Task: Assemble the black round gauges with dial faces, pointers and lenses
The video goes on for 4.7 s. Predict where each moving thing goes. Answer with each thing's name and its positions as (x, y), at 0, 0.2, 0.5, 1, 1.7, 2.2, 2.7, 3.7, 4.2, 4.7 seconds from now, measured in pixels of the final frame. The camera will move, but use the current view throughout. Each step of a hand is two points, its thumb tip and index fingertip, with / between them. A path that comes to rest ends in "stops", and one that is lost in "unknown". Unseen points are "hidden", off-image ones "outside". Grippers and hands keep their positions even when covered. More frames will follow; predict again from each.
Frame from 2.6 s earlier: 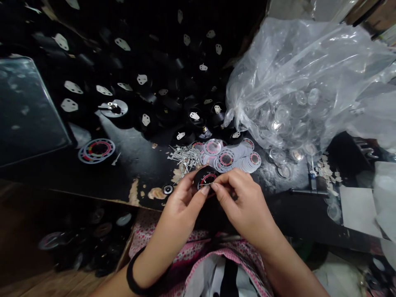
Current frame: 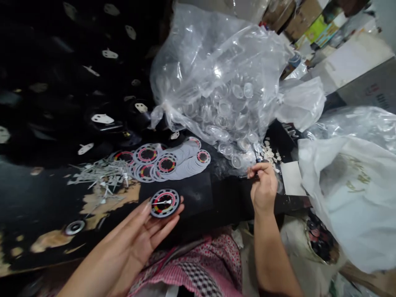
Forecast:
black round gauge with dial: (165, 203) (162, 199) (156, 197) (151, 195) (147, 191) (161, 208) hidden hidden hidden hidden
black round gauge housing: (103, 123) (103, 123) (103, 123) (103, 123) (103, 123) (103, 123) (103, 123) (110, 218) (103, 201) (134, 200)
printed round dial face: (166, 164) (166, 164) (166, 164) (166, 164) (166, 164) (166, 164) (166, 164) (169, 164) (155, 183) (139, 200)
white pointer needle: (164, 202) (161, 198) (157, 203) (152, 196) hidden hidden hidden hidden hidden hidden
clear round lens: hidden hidden hidden (196, 157) (147, 189) (162, 211) hidden hidden hidden hidden
left hand: (154, 198)/(167, 195) (151, 195)/(161, 189) (153, 200)/(155, 187) (145, 199)/(144, 184) (142, 187)/(150, 184) (174, 207)/(175, 188) outside (113, 209)/(123, 190) (77, 195)/(115, 183) (127, 205)/(136, 184)
right hand: (262, 170)/(255, 170) (245, 177)/(239, 174) (160, 198)/(163, 202) (191, 152)/(185, 155) (148, 208)/(150, 181) (159, 174)/(168, 196) (126, 199)/(132, 209) (167, 170)/(166, 154) (158, 181)/(159, 164) (143, 190)/(145, 190)

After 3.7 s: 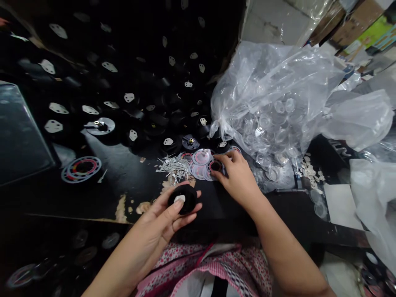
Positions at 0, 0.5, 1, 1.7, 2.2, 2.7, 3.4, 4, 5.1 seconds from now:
black round gauge housing: (183, 200) (180, 187) (197, 190) (146, 215) (159, 199) (176, 188) (191, 194) (187, 192) (211, 196)
printed round dial face: (216, 167) (210, 180) (201, 191) (147, 216) (159, 200) (177, 188) (194, 199) (186, 193) (212, 193)
white pointer needle: hidden hidden hidden hidden (184, 190) (188, 198) (196, 201) (185, 194) hidden
thin dark metal rod tool: (290, 191) (290, 191) (290, 191) (290, 191) (290, 191) (290, 191) (290, 191) (269, 193) hidden
left hand: (184, 194)/(188, 182) (167, 179)/(185, 175) (193, 193)/(197, 179) (150, 213)/(151, 200) (158, 198)/(163, 188) (178, 190)/(178, 178) (195, 200)/(194, 188) (190, 192)/(190, 184) (213, 196)/(215, 196)
right hand: (214, 171)/(213, 158) (213, 179)/(212, 165) (204, 183)/(205, 184) (186, 191)/(185, 192) (184, 190)/(187, 191) (193, 197)/(195, 202) (200, 200)/(206, 210) (270, 189)/(270, 197) unknown

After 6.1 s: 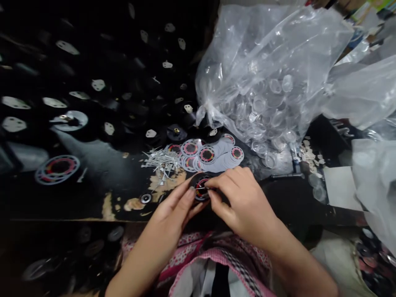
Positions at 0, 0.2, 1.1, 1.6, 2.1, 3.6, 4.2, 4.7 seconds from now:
black round gauge housing: (202, 186) (196, 181) (200, 174) (199, 178) (188, 185) hidden hidden hidden
black round gauge housing: (151, 136) (151, 136) (151, 136) (151, 136) (151, 136) (173, 186) (160, 176) (181, 178)
printed round dial face: (202, 189) (196, 187) (200, 174) (201, 180) (189, 188) hidden hidden hidden
printed round dial face: (207, 154) (207, 154) (207, 154) (207, 154) (207, 154) (208, 153) (192, 166) (182, 179)
white pointer needle: (202, 188) (196, 186) (200, 174) hidden hidden hidden hidden hidden
clear round lens: hidden hidden hidden (202, 178) (189, 188) hidden hidden hidden
left hand: (195, 185)/(200, 175) (194, 183)/(199, 176) (192, 169)/(200, 169) (201, 175)/(204, 162) (193, 189)/(193, 175) (160, 178)/(172, 174) (144, 166)/(161, 161) (174, 181)/(178, 166)
right hand: (214, 191)/(209, 191) (202, 183)/(203, 189) (237, 132)/(236, 125) (205, 157)/(202, 164) (190, 152)/(191, 176) (209, 153)/(209, 148) (193, 164)/(190, 153) (182, 170)/(193, 172)

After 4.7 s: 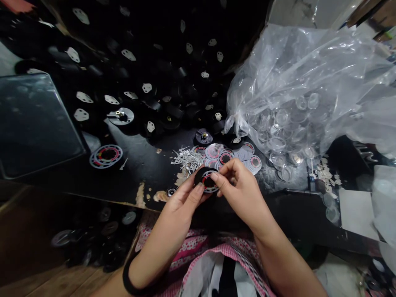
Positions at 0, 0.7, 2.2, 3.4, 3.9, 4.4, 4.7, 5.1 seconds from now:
black round gauge housing: (205, 180) (201, 200) (206, 178) (227, 192) (225, 190) (222, 188) (229, 193) (224, 184)
printed round dial face: (210, 181) (201, 204) (207, 180) (226, 192) (225, 187) (227, 191) (228, 194) (222, 185)
white pointer needle: hidden hidden (208, 183) (227, 191) (227, 192) (228, 192) (228, 193) (224, 185)
thin dark metal rod tool: (304, 191) (304, 191) (304, 191) (302, 192) (230, 195) (276, 191) (296, 189) (297, 190)
left hand: (203, 183)/(206, 169) (201, 202)/(202, 188) (208, 182)/(207, 171) (221, 188)/(227, 191) (226, 190)/(230, 191) (226, 189)/(229, 190) (221, 188)/(227, 189) (217, 180)/(222, 177)
right hand: (211, 174)/(219, 177) (210, 193)/(209, 190) (213, 183)/(213, 188) (310, 184)/(309, 179) (236, 196)/(232, 212) (234, 197)/(224, 212) (314, 184)/(308, 182) (289, 191)/(283, 184)

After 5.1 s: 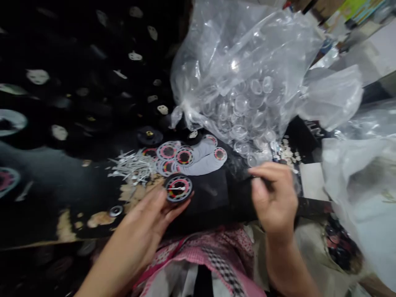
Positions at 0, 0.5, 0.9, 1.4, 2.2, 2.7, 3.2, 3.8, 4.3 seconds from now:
black round gauge housing: (178, 188) (170, 189) (170, 189) (174, 192) (170, 182) (161, 203) hidden hidden hidden
black round gauge housing: hidden hidden hidden hidden hidden hidden hidden (121, 159) (130, 198)
printed round dial face: (178, 189) (169, 190) (172, 190) (175, 193) (170, 182) (162, 208) hidden hidden hidden
white pointer needle: (178, 189) (174, 189) (172, 189) (175, 192) (169, 181) hidden hidden hidden hidden
clear round lens: hidden hidden hidden (223, 128) (179, 170) (162, 207) hidden hidden hidden
left hand: (164, 186)/(176, 180) (165, 187)/(167, 183) (161, 188)/(167, 179) (166, 188)/(173, 182) (154, 179)/(167, 175) (173, 201)/(176, 178) (53, 263)/(31, 230) (113, 161)/(125, 148) (108, 184)/(141, 179)
right hand: (244, 180)/(237, 174) (174, 187)/(173, 192) (222, 132)/(222, 127) (221, 128)/(221, 121) (187, 164)/(178, 150) (160, 170)/(168, 190) (98, 263)/(107, 265) (177, 174)/(175, 168) (186, 156)/(188, 157)

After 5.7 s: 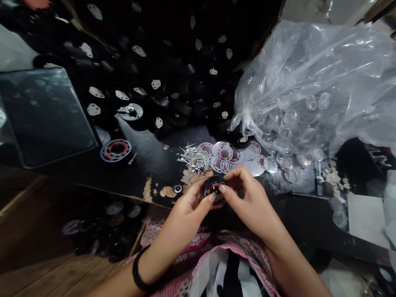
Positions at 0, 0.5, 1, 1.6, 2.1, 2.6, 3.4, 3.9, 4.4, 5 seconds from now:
black round gauge housing: (215, 191) (168, 189) (186, 179) (212, 177) (211, 183) (211, 183) (230, 192) (232, 191) (228, 187) (225, 185)
printed round dial face: (215, 192) (168, 189) (186, 179) (213, 179) (213, 181) (212, 184) (230, 192) (233, 191) (230, 187) (227, 186)
white pointer needle: hidden hidden (205, 173) (214, 181) (213, 190) (212, 183) (224, 188) (231, 190) (228, 187) (226, 183)
thin dark metal rod tool: (310, 196) (310, 196) (310, 196) (310, 196) (310, 196) (328, 195) (235, 197) (271, 187) (327, 194) (321, 192)
left hand: (217, 193)/(216, 179) (167, 187)/(169, 181) (188, 178)/(189, 172) (215, 180)/(213, 169) (213, 190)/(213, 178) (213, 179)/(217, 178) (230, 188)/(233, 189) (228, 187)/(233, 186) (223, 179)/(229, 180) (225, 182)/(225, 180)
right hand: (221, 186)/(224, 183) (199, 176)/(199, 175) (205, 179)/(208, 178) (219, 181)/(218, 185) (221, 189)/(224, 201) (317, 187)/(309, 188) (243, 196)/(235, 208) (300, 184)/(294, 189) (319, 190)/(313, 186) (231, 185)/(230, 188)

